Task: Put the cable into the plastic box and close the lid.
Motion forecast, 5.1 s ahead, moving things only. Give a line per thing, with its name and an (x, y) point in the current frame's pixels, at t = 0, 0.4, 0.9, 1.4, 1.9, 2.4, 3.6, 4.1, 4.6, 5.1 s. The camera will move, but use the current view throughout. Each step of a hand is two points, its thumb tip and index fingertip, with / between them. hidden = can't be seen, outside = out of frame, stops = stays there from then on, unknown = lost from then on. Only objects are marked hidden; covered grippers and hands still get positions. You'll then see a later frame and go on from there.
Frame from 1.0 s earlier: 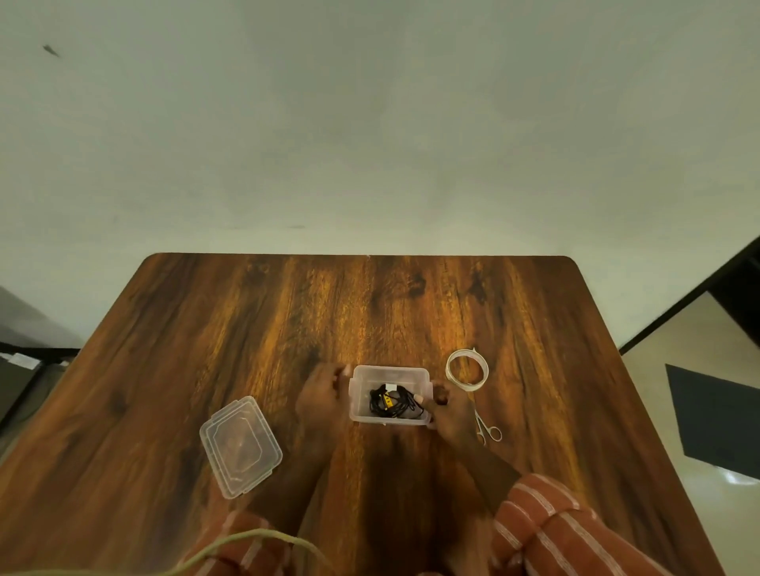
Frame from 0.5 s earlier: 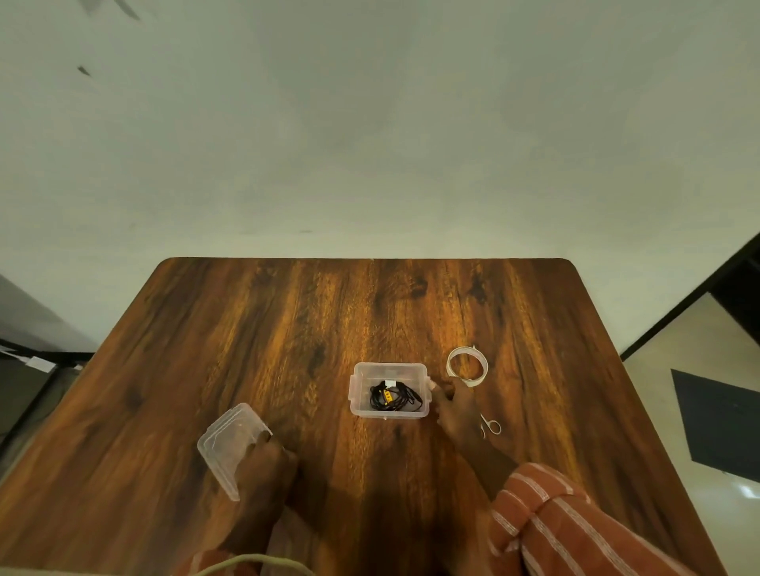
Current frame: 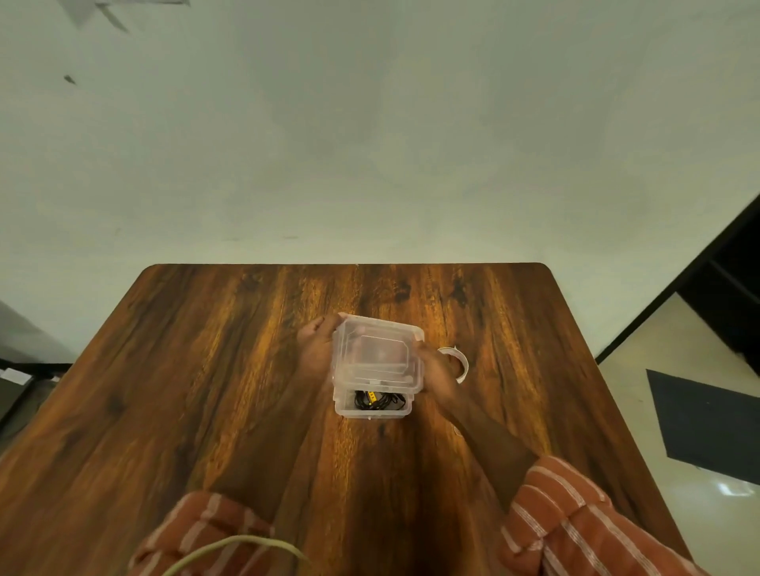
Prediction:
clear plastic lid: (379, 354) (383, 370) (374, 383) (374, 389) (373, 389) (374, 390) (374, 390) (374, 390) (371, 390) (377, 379)
clear plastic box with orange latches: (374, 399) (374, 399) (374, 399) (375, 396) (373, 395) (374, 394) (374, 394) (374, 394) (372, 394) (377, 384)
coil of white wire: (451, 365) (451, 365) (451, 365) (451, 365) (451, 365) (448, 364) (354, 378) stops
small metal scissors: (466, 420) (466, 420) (466, 420) (466, 420) (466, 420) hidden hidden (423, 394) (391, 389) (391, 389)
left hand: (344, 319)/(350, 327) (350, 362)/(351, 360) (344, 380)/(334, 381) (344, 383)/(337, 394) (341, 386)/(331, 397) (321, 380)/(325, 391) (330, 388)/(334, 394) (330, 386)/(334, 385) (329, 381)/(335, 388) (327, 357)/(333, 375)
right hand: (415, 340)/(401, 348) (419, 370)/(411, 367) (405, 375)/(409, 377) (409, 386)/(410, 387) (407, 386)/(411, 387) (437, 374)/(448, 355) unknown

